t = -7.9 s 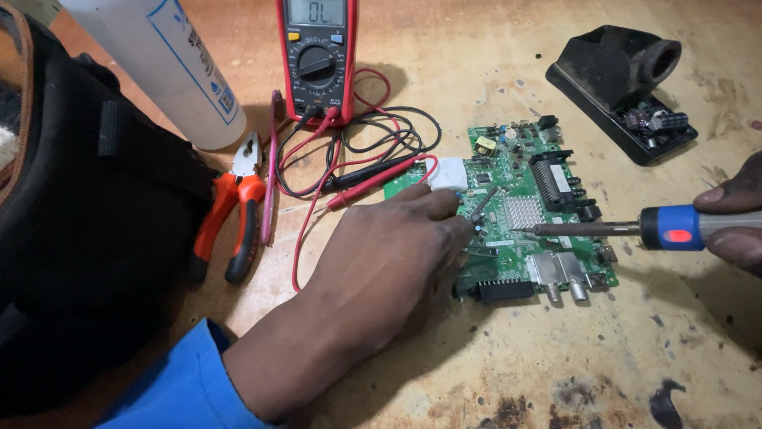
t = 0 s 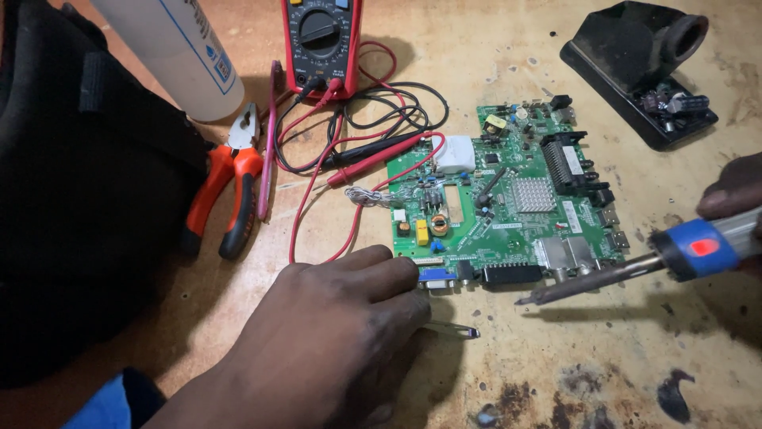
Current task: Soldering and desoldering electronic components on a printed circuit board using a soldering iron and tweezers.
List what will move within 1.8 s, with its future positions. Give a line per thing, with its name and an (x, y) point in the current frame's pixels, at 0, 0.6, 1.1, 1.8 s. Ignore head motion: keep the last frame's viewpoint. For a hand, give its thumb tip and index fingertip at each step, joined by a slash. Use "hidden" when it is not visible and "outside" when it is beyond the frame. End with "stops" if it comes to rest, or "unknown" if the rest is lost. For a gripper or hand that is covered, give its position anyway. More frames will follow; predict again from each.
blue and grey soldering iron: (670, 256) (669, 226) stops
metal tweezers: (448, 329) (496, 303) (499, 302) (502, 305)
small black electronic component: (474, 332) (533, 309) stops
left hand: (375, 400)/(394, 336) (452, 298)/(458, 299) (431, 347)/(443, 305) (442, 330)/(448, 307)
right hand: (747, 248)/(688, 203) (737, 159)/(698, 191) (724, 148)/(689, 192) (720, 147)/(690, 191)

